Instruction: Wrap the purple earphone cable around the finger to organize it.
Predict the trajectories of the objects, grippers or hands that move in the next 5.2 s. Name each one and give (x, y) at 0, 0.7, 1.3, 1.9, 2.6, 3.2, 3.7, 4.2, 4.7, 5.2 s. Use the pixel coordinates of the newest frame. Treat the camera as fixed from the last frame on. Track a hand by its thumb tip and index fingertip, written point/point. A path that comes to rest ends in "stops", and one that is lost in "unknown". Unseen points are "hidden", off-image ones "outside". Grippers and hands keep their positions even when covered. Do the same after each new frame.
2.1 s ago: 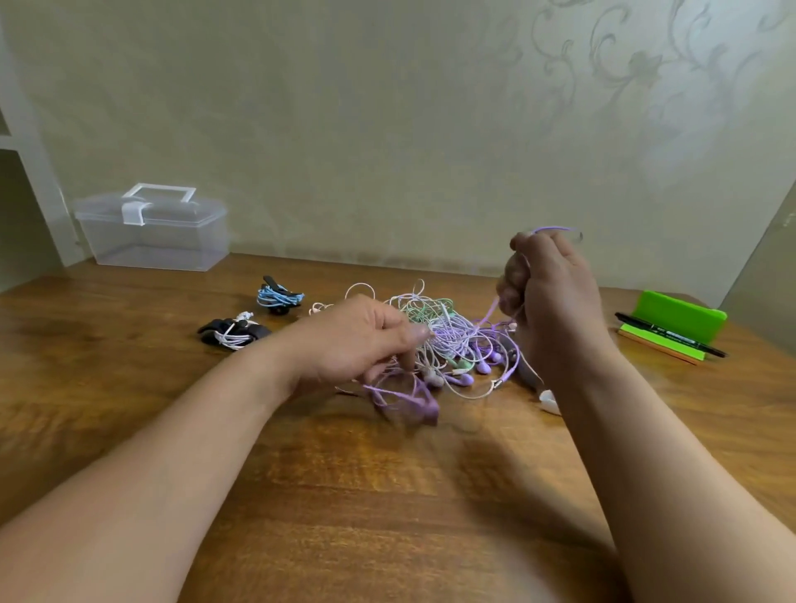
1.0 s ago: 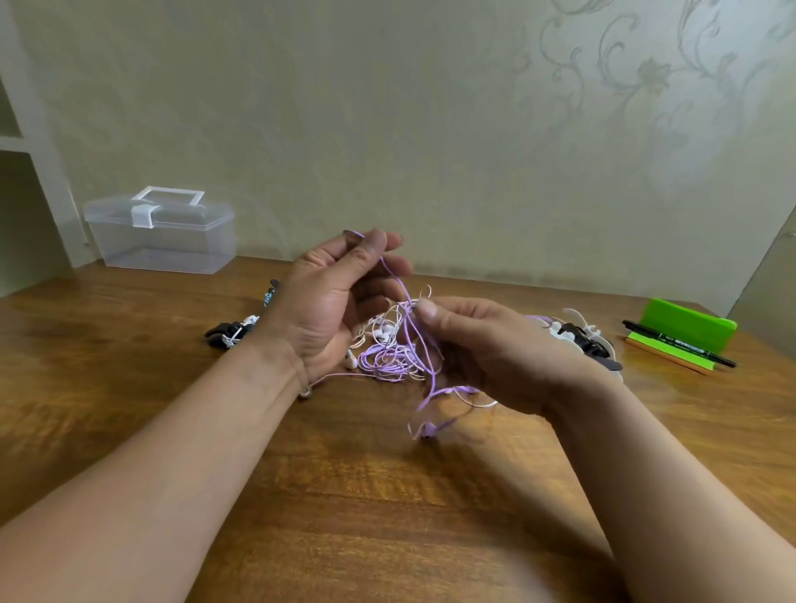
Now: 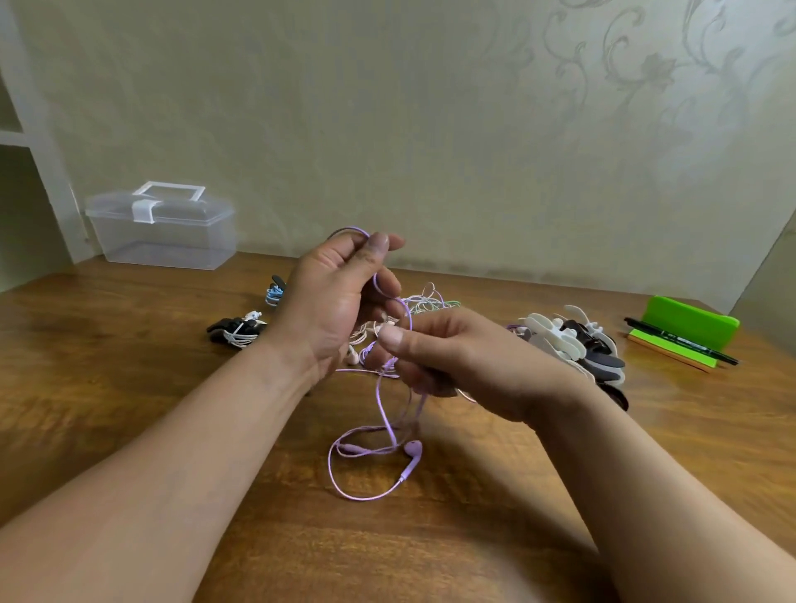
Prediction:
purple earphones: (388, 398) (400, 394) (395, 398) (397, 397) (402, 405) (408, 406) (412, 402) (406, 397) (409, 404) (403, 393)
left hand: (383, 238)/(401, 245) (419, 282)/(414, 318) (418, 298)/(435, 314) (409, 284)/(421, 251) (431, 336)/(458, 314) (407, 299)/(424, 263) (404, 334)/(434, 324) (377, 260)/(389, 225) (424, 333)/(453, 334) (391, 273)/(404, 240)
right hand: (384, 332)/(384, 369) (475, 254)/(455, 285) (463, 262)/(455, 289) (430, 306)/(405, 307) (451, 279)/(456, 298) (419, 330)/(441, 353) (467, 271)/(475, 260) (410, 301)/(409, 322) (435, 287)/(452, 299) (412, 303)/(402, 319)

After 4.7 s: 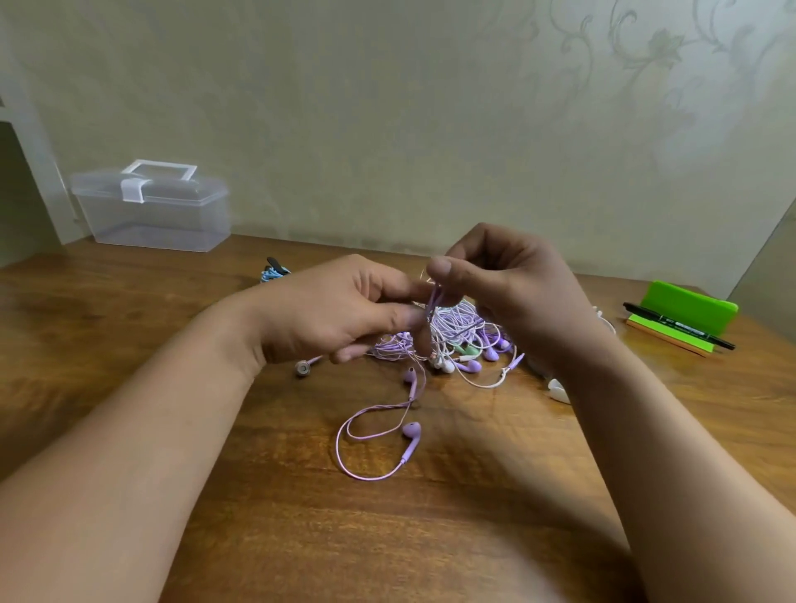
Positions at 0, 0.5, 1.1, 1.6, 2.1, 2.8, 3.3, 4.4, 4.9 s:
purple earphones: (408, 385) (402, 375) (422, 383) (423, 374) (436, 292) (418, 265) (429, 311) (426, 291) (448, 312)
left hand: (424, 313)/(453, 314) (390, 252)/(404, 219) (407, 249)/(437, 211) (419, 303)/(441, 303) (419, 298)/(462, 277) (407, 276)/(434, 243) (420, 318)/(445, 315) (421, 310)/(445, 297) (424, 316)/(464, 320)
right hand: (436, 266)/(453, 279) (412, 284)/(402, 300) (443, 253)/(427, 278) (436, 271)/(451, 295) (449, 258)/(441, 277) (409, 301)/(419, 327) (443, 277)/(438, 274) (428, 281)/(444, 299) (449, 272)/(462, 282)

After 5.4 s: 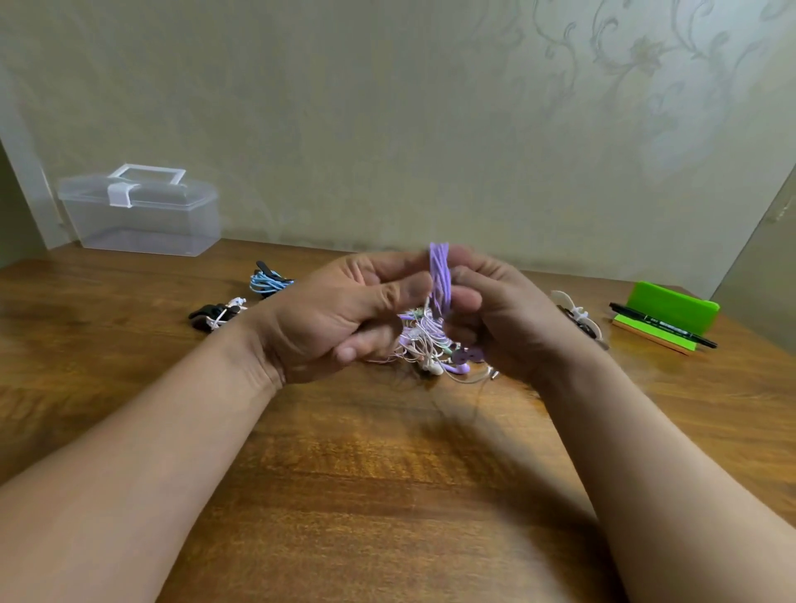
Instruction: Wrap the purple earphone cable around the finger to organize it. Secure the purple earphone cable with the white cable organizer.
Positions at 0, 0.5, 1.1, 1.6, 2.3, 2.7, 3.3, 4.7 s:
purple earphones: (439, 280) (390, 242) (423, 280) (414, 290) (427, 307) (421, 307) (409, 292) (410, 301)
left hand: (427, 287)/(466, 271) (391, 264)/(397, 226) (418, 302)/(443, 297) (414, 289)/(427, 304) (419, 301)/(451, 304) (410, 326)/(436, 310) (403, 301)/(429, 293) (416, 295)/(429, 311)
right hand: (431, 266)/(437, 283) (401, 287)/(400, 306) (417, 281)/(418, 269) (429, 272)/(425, 264) (439, 285)/(424, 269) (422, 295)/(415, 279) (423, 305)/(416, 294) (459, 259)/(447, 264)

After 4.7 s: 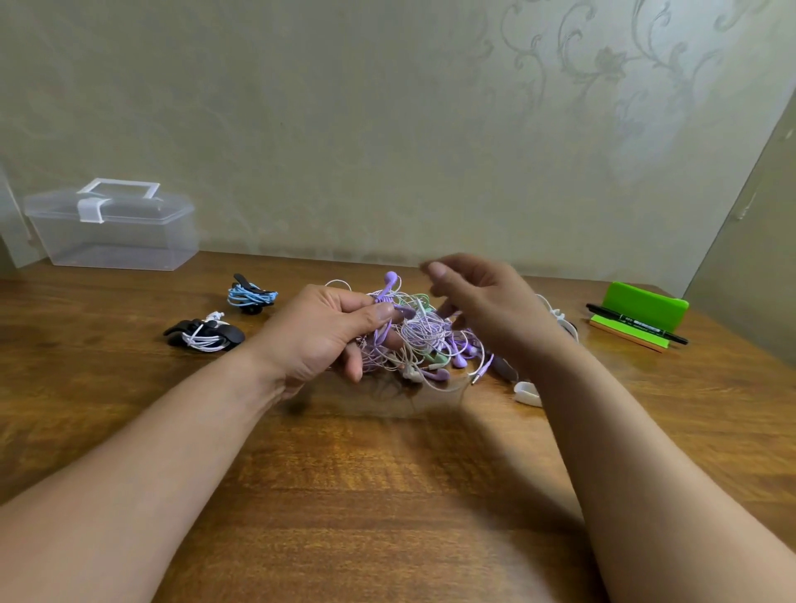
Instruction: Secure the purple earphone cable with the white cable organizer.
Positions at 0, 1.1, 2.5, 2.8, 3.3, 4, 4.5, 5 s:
purple earphones: (386, 311) (357, 267) (344, 282) (344, 278) (366, 287) (372, 285) (388, 280) (392, 281)
white cable organizer: hidden (408, 300) (367, 291) (364, 279) (385, 278) (386, 284) (405, 291) (423, 295)
left hand: (392, 305)/(405, 320) (349, 259)/(377, 266) (345, 284)/(369, 282) (346, 282)/(358, 287) (360, 286)/(368, 293) (364, 281)/(370, 297) (381, 267)/(404, 288) (384, 278)/(405, 291)
right hand: (433, 268)/(422, 273) (402, 297)/(397, 297) (355, 301)/(366, 292) (385, 268)/(377, 297) (379, 287)/(385, 293) (373, 290)/(385, 294) (404, 293)/(410, 288) (398, 299)/(413, 296)

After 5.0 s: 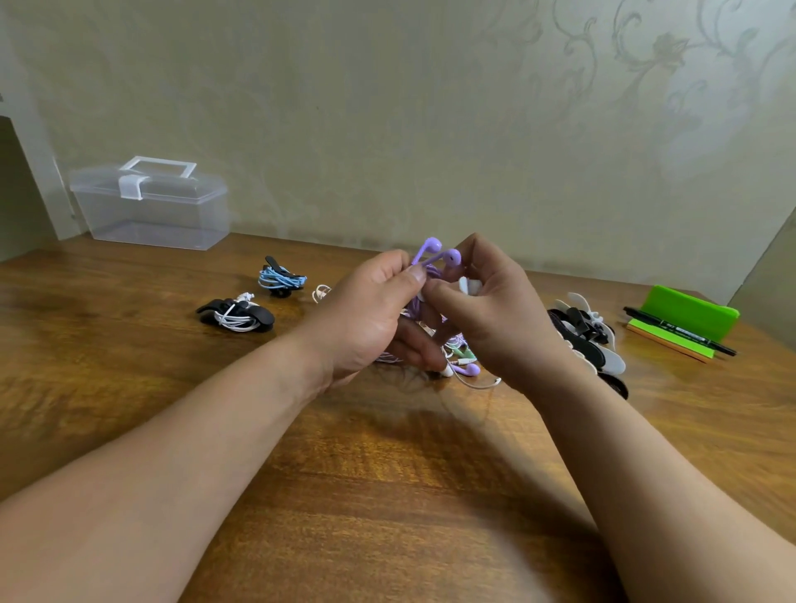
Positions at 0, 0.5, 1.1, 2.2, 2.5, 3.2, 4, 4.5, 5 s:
purple earphones: (429, 271) (421, 268) (424, 274) (419, 270) (420, 270) (420, 278) (438, 290) (429, 293) (428, 286)
white cable organizer: (460, 287) (429, 285) (418, 283) (402, 269) (404, 265) (415, 285) (426, 278) (421, 286) (434, 283)
left hand: (421, 267)/(442, 282) (408, 269)/(421, 289) (422, 274)/(428, 292) (402, 267)/(428, 270) (397, 263)/(405, 257) (404, 263)/(400, 258) (396, 276)/(390, 299) (425, 283)/(417, 320) (424, 280)/(405, 276)
right hand: (434, 289)/(450, 287) (427, 292)/(429, 284) (426, 277)/(421, 275) (406, 273)/(411, 242) (409, 269)/(416, 262) (411, 267)/(398, 267) (419, 278)/(422, 279) (438, 280)/(412, 278) (442, 264)/(423, 259)

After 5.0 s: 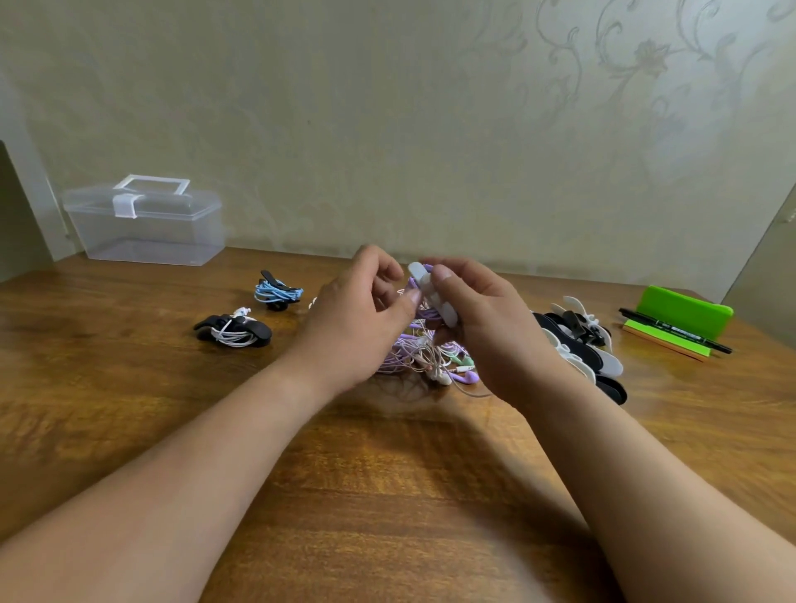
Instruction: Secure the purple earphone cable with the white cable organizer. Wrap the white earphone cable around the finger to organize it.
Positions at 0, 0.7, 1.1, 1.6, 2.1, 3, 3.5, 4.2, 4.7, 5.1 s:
purple earphones: (424, 296) (421, 310) (447, 302) (430, 294) (425, 293) (413, 293) (420, 312) (272, 302) (281, 314) (281, 314)
white cable organizer: (430, 292) (424, 285) (438, 280) (426, 276) (423, 279) (418, 279) (420, 293) (283, 292) (294, 315) hidden
left hand: (420, 290)/(401, 286) (393, 296)/(399, 300) (419, 318)/(421, 326) (427, 293)/(431, 309) (415, 269)/(421, 272) (406, 275)/(420, 274) (404, 287)/(426, 283) (272, 277)/(283, 279) (285, 271)/(285, 261) (387, 265)/(398, 262)
right hand: (437, 273)/(419, 268) (425, 279)/(419, 279) (440, 272)/(430, 271) (446, 279)/(422, 259) (429, 269)/(416, 261) (435, 270)/(436, 288) (432, 283)/(431, 289) (408, 290)/(403, 298) (443, 278)/(430, 291) (520, 250)/(499, 261)

